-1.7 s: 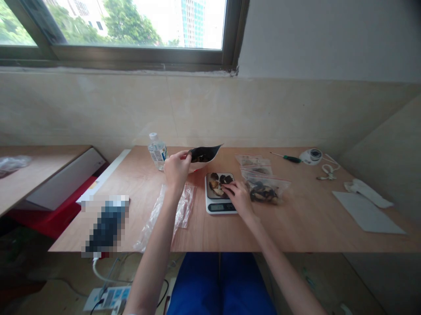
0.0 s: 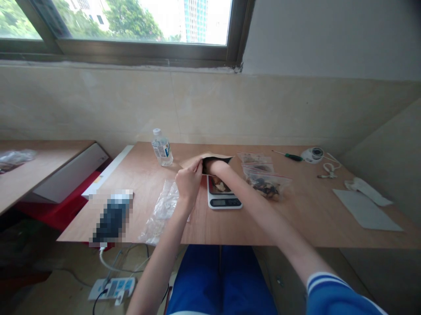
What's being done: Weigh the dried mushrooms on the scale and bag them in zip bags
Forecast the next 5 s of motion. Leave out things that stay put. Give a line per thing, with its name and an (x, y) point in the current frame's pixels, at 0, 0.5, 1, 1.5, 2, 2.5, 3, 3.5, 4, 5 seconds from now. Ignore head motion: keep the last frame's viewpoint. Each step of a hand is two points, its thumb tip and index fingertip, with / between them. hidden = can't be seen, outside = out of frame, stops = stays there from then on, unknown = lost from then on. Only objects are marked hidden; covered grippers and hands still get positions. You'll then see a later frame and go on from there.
brown paper pouch with red label: (205, 164) (205, 165) (202, 161) (204, 159) (201, 152) stops
clear zip bag with red seal: (164, 210) (164, 210) (164, 210) (164, 210) (164, 210) (164, 210) (164, 210) (169, 206) (169, 206) (201, 216)
left hand: (200, 163)/(200, 158) (205, 167)/(205, 162) (195, 157)/(194, 155) (195, 152)/(194, 150) (194, 147)/(181, 136) (185, 169)/(178, 160) (187, 206)/(186, 203) (183, 207)/(185, 205) (183, 209)/(182, 208) (202, 200)/(202, 205)

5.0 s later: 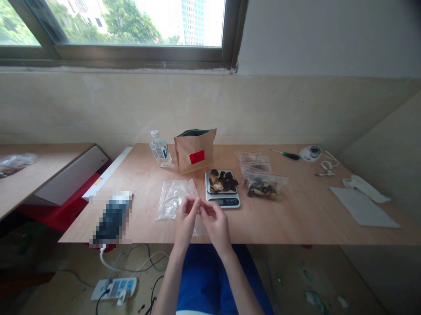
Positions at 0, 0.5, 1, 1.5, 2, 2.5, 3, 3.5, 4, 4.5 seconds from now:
clear zip bag with red seal: (197, 215) (200, 218) (203, 208) (201, 191) (199, 187) (199, 180) stops
left hand: (199, 200)/(200, 205) (200, 206)/(199, 215) (186, 201)/(186, 211) (207, 211)/(199, 197) (203, 207)/(197, 196) (190, 186)/(189, 180) (194, 182)/(195, 177) (196, 181)/(199, 177) (189, 181)/(191, 176) (190, 182)/(193, 176)
right hand: (201, 207)/(199, 203) (203, 210)/(200, 214) (222, 195)/(219, 197) (211, 189)/(209, 192) (209, 189)/(208, 192) (226, 183)/(230, 173) (232, 184)/(233, 178) (227, 176)/(228, 170) (218, 187)/(215, 178) (213, 187)/(209, 180)

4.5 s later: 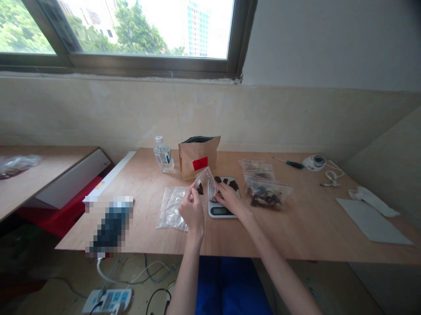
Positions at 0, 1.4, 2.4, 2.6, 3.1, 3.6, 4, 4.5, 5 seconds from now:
clear zip bag with red seal: (205, 186) (206, 188) (208, 189) (209, 191) (206, 191) (205, 192) (206, 192) (208, 193) (215, 203)
pile of dried mushrooms: (224, 186) (212, 189) (209, 192) (211, 195) (205, 194) (203, 195) (206, 195) (210, 195) (220, 208)
left hand: (193, 189)/(196, 183) (194, 190)/(198, 185) (196, 191)/(200, 186) (198, 190)/(201, 185) (193, 191)/(195, 185) (191, 191)/(194, 185) (193, 190)/(197, 185) (194, 188)/(198, 185) (202, 188)/(211, 187)
right hand: (216, 195)/(211, 187) (221, 189)/(221, 179) (229, 175)/(225, 175) (216, 175)/(212, 175) (222, 176)/(218, 174) (215, 181)/(214, 180) (226, 169)/(224, 177) (222, 175)/(215, 178) (232, 188)/(223, 186)

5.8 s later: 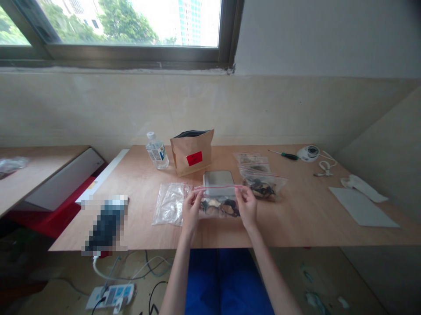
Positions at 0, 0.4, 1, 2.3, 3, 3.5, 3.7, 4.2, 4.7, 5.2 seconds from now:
clear zip bag with red seal: (218, 203) (218, 206) (220, 207) (219, 208) (219, 209) stops
pile of dried mushrooms: (220, 207) (219, 210) (220, 212) (219, 214) stops
left hand: (202, 192)/(205, 195) (200, 195)/(201, 196) (200, 197)/(201, 197) (203, 198)/(203, 197) (203, 198)/(204, 199) (208, 201)/(207, 202) (207, 201)/(207, 203) (208, 201)/(207, 201) stops
right hand: (236, 190)/(236, 190) (238, 193)/(236, 194) (243, 196)/(239, 196) (236, 197)/(234, 196) (236, 198)/(234, 198) (233, 199)/(231, 199) (233, 200)/(230, 199) (233, 200)/(232, 199) (234, 200)/(231, 199) (230, 201)/(229, 199)

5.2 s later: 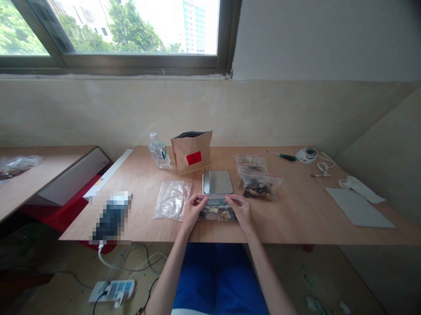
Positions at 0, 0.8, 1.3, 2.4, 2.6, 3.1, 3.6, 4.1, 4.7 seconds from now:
clear zip bag with red seal: (217, 208) (216, 208) (215, 208) (215, 208) (215, 208) (214, 208) (214, 209) (257, 193) (259, 183)
pile of dried mushrooms: (217, 213) (216, 212) (215, 212) (214, 213) (214, 212) (214, 212) (214, 213) (258, 198) (258, 187)
left hand: (207, 198)/(208, 199) (209, 199)/(209, 198) (210, 200)/(210, 198) (213, 201)/(215, 201) (213, 202)/(215, 201) (206, 198)/(211, 203) (194, 194)/(204, 201) (193, 194)/(203, 200) (189, 161)/(186, 154)
right hand: (226, 198)/(226, 197) (223, 199)/(222, 199) (222, 199)/(221, 197) (216, 202)/(216, 202) (216, 202)/(216, 203) (227, 196)/(219, 202) (235, 195)/(223, 201) (280, 180)/(270, 190) (248, 191)/(258, 180)

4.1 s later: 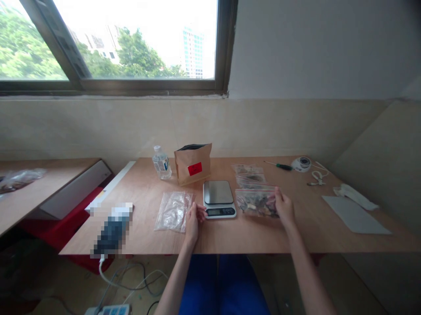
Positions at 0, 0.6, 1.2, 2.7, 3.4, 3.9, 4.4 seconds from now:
brown paper pouch with red label: (193, 164) (193, 164) (199, 167) (206, 182) (203, 179) (201, 174) (202, 176)
clear zip bag with red seal: (257, 202) (258, 192) (258, 196) stops
pile of dried mushrooms: (258, 207) (258, 196) (259, 200) stops
handful of dried mushrooms: hidden hidden hidden hidden (209, 183) (217, 189) (219, 189)
left hand: (196, 204)/(205, 210) (192, 172)/(189, 166) (199, 155)/(194, 158) (202, 176)/(202, 173) (200, 170)/(200, 170) (197, 166)/(197, 166) (198, 168)/(198, 167)
right hand: (277, 188)/(269, 199) (248, 200)/(258, 190) (242, 205)/(237, 194) (198, 184)/(196, 186) (210, 185)/(204, 180) (217, 191)/(213, 184) (220, 192)/(217, 185)

